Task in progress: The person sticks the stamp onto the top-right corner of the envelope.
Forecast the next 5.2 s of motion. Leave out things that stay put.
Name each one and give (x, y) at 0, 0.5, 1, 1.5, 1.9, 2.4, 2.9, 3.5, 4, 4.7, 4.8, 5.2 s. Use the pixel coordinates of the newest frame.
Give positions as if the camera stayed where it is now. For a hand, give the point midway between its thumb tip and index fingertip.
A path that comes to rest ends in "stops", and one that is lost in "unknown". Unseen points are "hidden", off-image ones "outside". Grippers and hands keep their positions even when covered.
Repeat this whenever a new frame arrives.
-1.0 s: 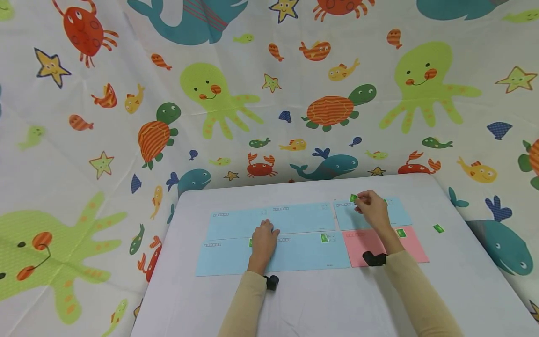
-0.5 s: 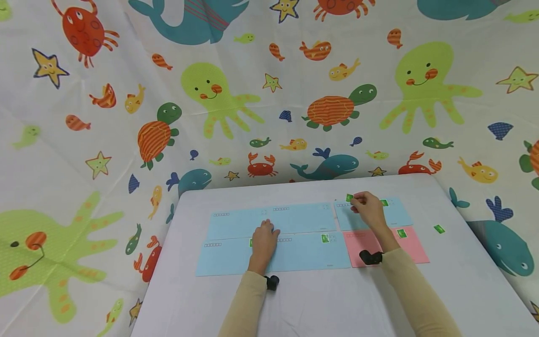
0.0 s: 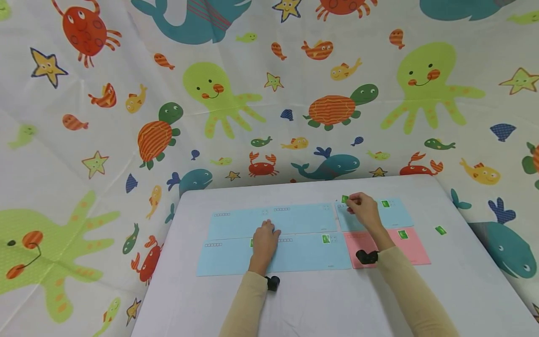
green postage stamp: (345, 199) (337, 201) (332, 203) (329, 205) (326, 205) (322, 206) (323, 208) (322, 210) (323, 209) (317, 203) (317, 202) (315, 199)
left hand: (272, 229) (272, 229) (272, 230) (272, 229) (273, 228) (273, 227) (274, 229) (273, 231) (275, 230) (270, 220) (269, 219) (268, 215)
right hand: (345, 200) (337, 201) (332, 204) (329, 206) (327, 205) (322, 205) (322, 206) (319, 209) (320, 208) (315, 202) (315, 202) (313, 198)

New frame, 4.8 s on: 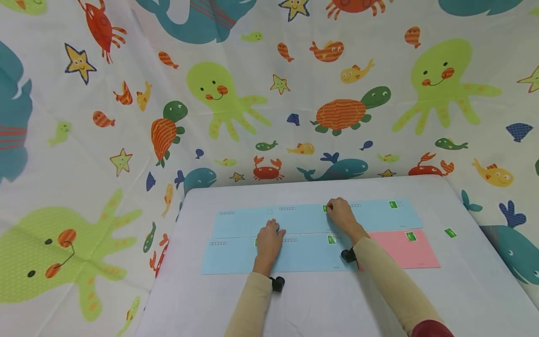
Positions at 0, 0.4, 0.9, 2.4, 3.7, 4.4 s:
left hand: (276, 228) (275, 223) (275, 223) (279, 241) stops
right hand: (323, 209) (322, 205) (323, 203) (337, 214) (349, 209) (351, 210)

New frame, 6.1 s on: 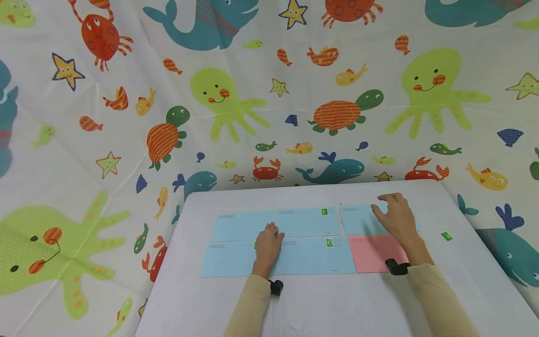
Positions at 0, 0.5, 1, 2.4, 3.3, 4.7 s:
left hand: (275, 231) (275, 231) (275, 231) (275, 231) (274, 230) (255, 227)
right hand: (374, 204) (390, 206) (412, 212) (443, 229) (446, 234) (444, 236)

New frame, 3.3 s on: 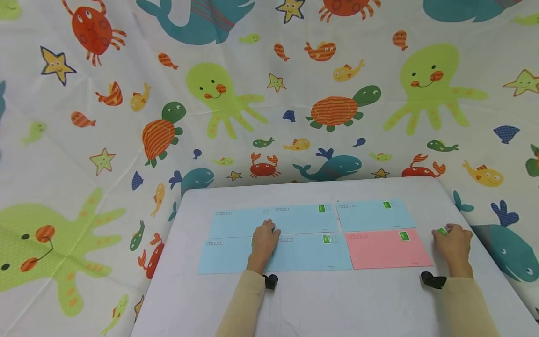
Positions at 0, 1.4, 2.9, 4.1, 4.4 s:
green postage stamp: (443, 231) (443, 232) (440, 233) (428, 223) (429, 224)
left hand: (272, 228) (252, 225) (211, 235) stops
right hand: (442, 231) (440, 233) (448, 234) (432, 224) (434, 221)

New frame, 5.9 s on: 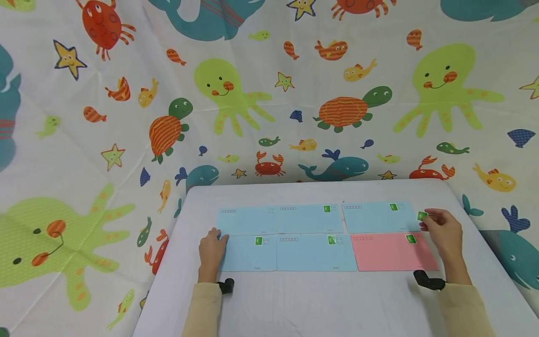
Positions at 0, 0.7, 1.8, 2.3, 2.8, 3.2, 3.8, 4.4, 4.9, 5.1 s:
green postage stamp: (422, 216) (413, 212) (397, 207) (389, 205) (379, 205) (370, 203) (360, 200) (347, 200) (337, 201) (334, 200)
right hand: (424, 213) (416, 209) (400, 204) (393, 203) (381, 202) (371, 200) (361, 199) (347, 198) (336, 200) (335, 199)

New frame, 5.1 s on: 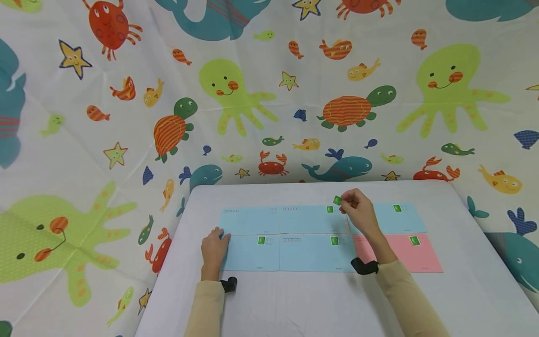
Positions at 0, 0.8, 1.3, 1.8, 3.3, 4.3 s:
green postage stamp: (338, 200) (327, 200) (318, 200) (309, 203) (284, 211) (273, 214)
right hand: (338, 199) (326, 198) (317, 199) (307, 202) (282, 210) (272, 213)

